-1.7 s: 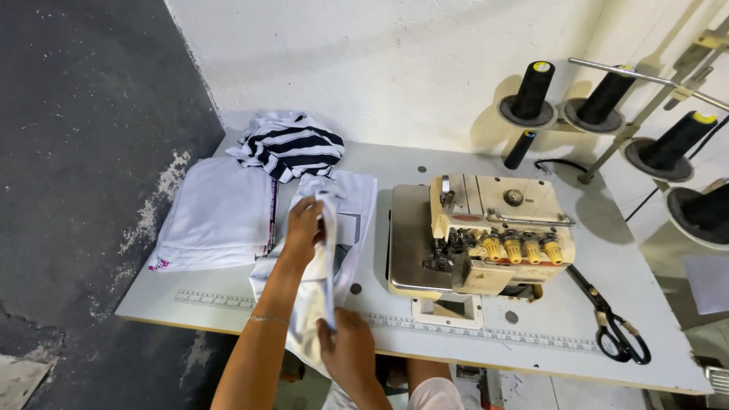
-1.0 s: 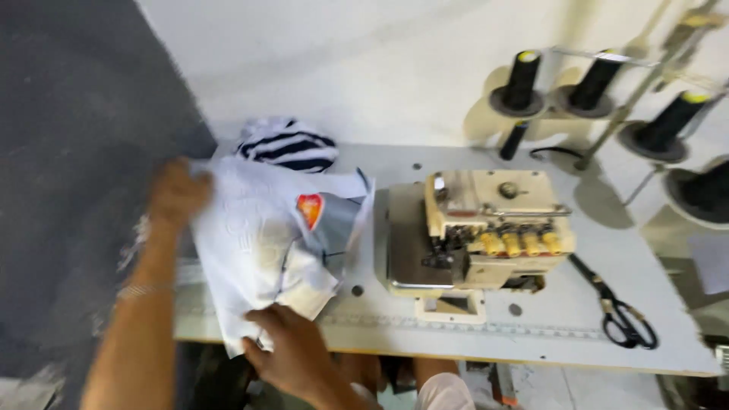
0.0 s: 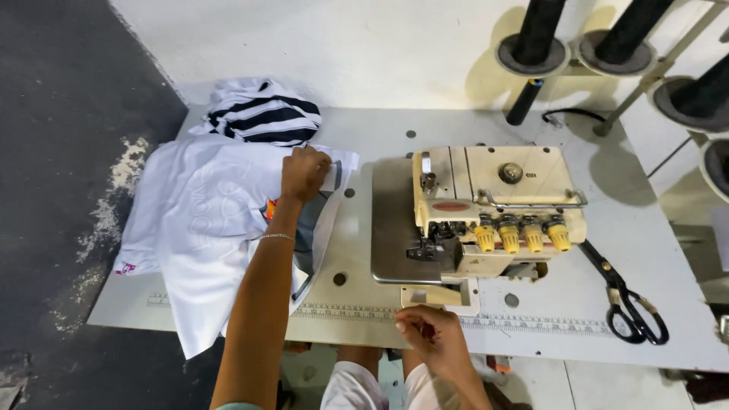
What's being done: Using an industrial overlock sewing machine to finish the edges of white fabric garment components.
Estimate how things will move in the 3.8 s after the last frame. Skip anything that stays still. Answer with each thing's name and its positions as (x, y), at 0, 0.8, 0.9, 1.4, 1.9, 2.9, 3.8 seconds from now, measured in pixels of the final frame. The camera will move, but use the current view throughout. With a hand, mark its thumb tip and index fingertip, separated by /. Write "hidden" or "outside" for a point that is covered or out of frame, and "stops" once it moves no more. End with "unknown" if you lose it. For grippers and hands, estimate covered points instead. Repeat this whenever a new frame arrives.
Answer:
white jersey fabric with grey panel and red logo: (233, 233) (224, 287) (241, 286) outside (296, 267) (263, 276) (269, 263)
left hand: (324, 163)/(329, 163) (335, 286)/(341, 272) (324, 326)/(329, 307) outside (237, 175)/(217, 126) (361, 297)/(362, 273) (383, 293)/(400, 245)
right hand: (398, 323)/(394, 319) (366, 271)/(365, 264) (457, 290)/(446, 277) outside (517, 289)/(505, 299) (489, 324)/(490, 320) (420, 300)/(419, 294)

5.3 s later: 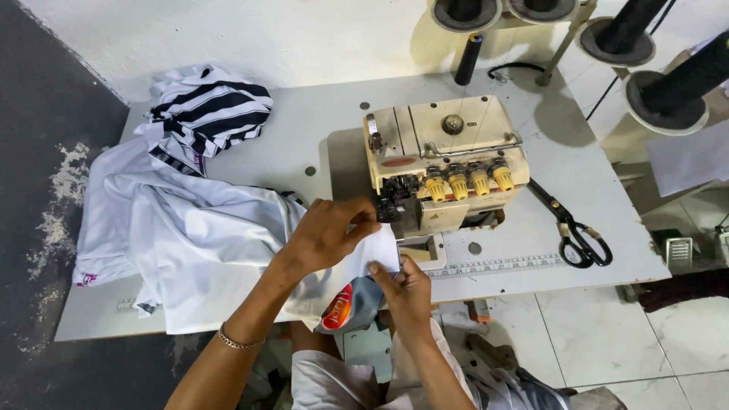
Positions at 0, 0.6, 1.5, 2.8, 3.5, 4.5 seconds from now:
white jersey fabric with grey panel and red logo: (239, 245) (221, 251) (235, 248) (236, 244) (237, 240) (238, 233)
left hand: (376, 222)/(367, 225) (364, 255)/(370, 246) (372, 224)/(367, 223) (373, 210)/(364, 196) (379, 225)/(374, 217) (383, 226)/(380, 210)
right hand: (371, 264)/(378, 272) (368, 297)/(370, 281) (368, 268)/(391, 290) (378, 257)/(404, 240) (377, 254)/(401, 232) (354, 292)/(355, 286)

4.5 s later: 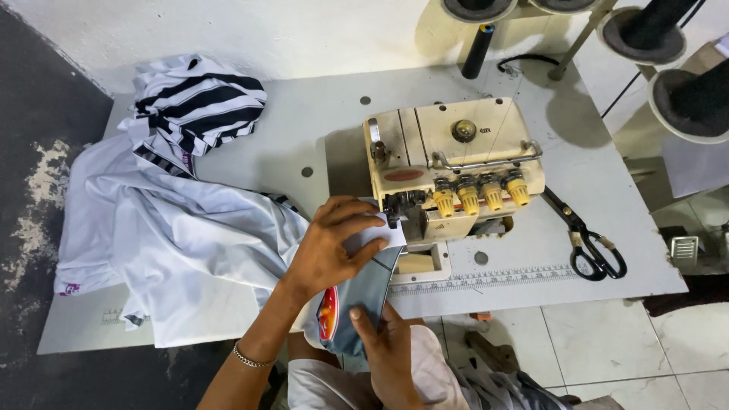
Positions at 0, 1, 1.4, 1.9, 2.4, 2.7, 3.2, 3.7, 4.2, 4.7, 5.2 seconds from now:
white jersey fabric with grey panel and red logo: (228, 248) (229, 262) (235, 261) (232, 275) (243, 267) (238, 275) (238, 269) (226, 271) stops
left hand: (386, 242)/(383, 224) (289, 312)/(297, 313) (332, 346)/(325, 345) (348, 366)/(356, 377) (372, 345)/(364, 342) (356, 365)/(363, 361) (354, 327)/(364, 303) (378, 238)/(367, 205) (361, 245)/(362, 229) (358, 250)/(367, 225) (354, 256)/(366, 226)
right hand: (355, 309)/(355, 300) (396, 300)/(397, 288) (409, 304)/(396, 293) (416, 305)/(411, 332) (403, 319)/(388, 304) (411, 313)/(388, 306) (392, 333)/(392, 327) (400, 257)/(426, 227) (389, 281)/(402, 272) (393, 280)/(398, 268) (390, 291)/(422, 246)

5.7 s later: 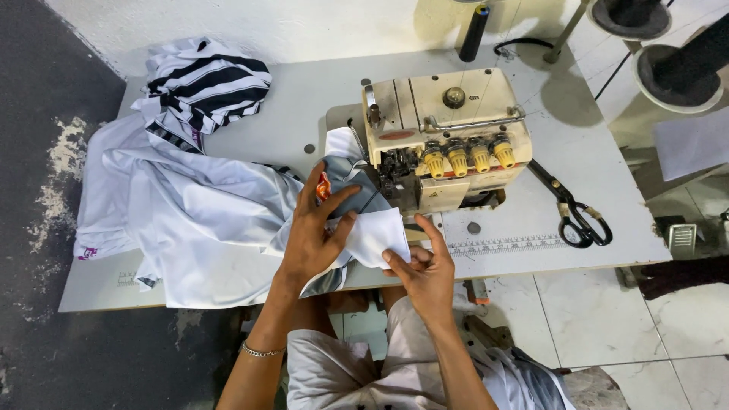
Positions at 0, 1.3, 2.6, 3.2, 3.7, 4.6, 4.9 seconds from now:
white jersey fabric with grey panel and red logo: (230, 225) (233, 222) (227, 218) (223, 211) (227, 203) (207, 216) (207, 225)
left hand: (351, 214)/(359, 186) (346, 209)/(361, 186) (372, 206)/(379, 194) (374, 192)/(374, 176) (372, 191)/(373, 177) (341, 158)/(338, 131) (343, 202)/(323, 170)
right hand: (387, 256)/(417, 219) (383, 258)/(416, 224) (384, 229)/(415, 204) (385, 210)/(402, 200) (394, 210)/(398, 210) (420, 222)/(409, 236) (401, 227)/(388, 240)

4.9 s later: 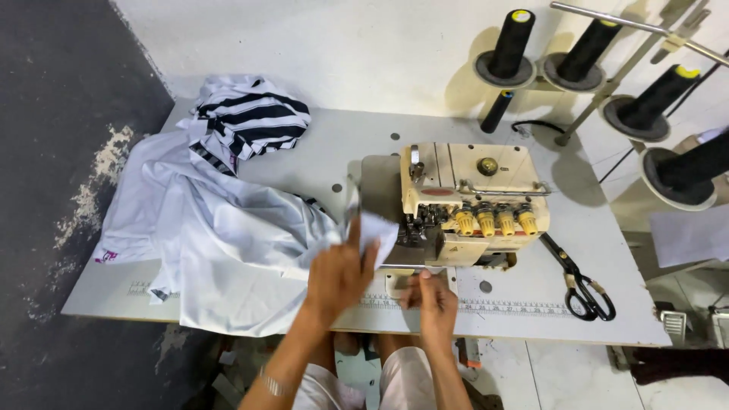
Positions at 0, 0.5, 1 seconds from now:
white jersey fabric with grey panel and red logo: (245, 245) (263, 252) (265, 259)
left hand: (374, 242)/(358, 210) (415, 336)/(420, 307) (419, 304)/(419, 277)
right hand: (422, 274)/(406, 284) (443, 259)/(438, 288) (414, 302)/(410, 304)

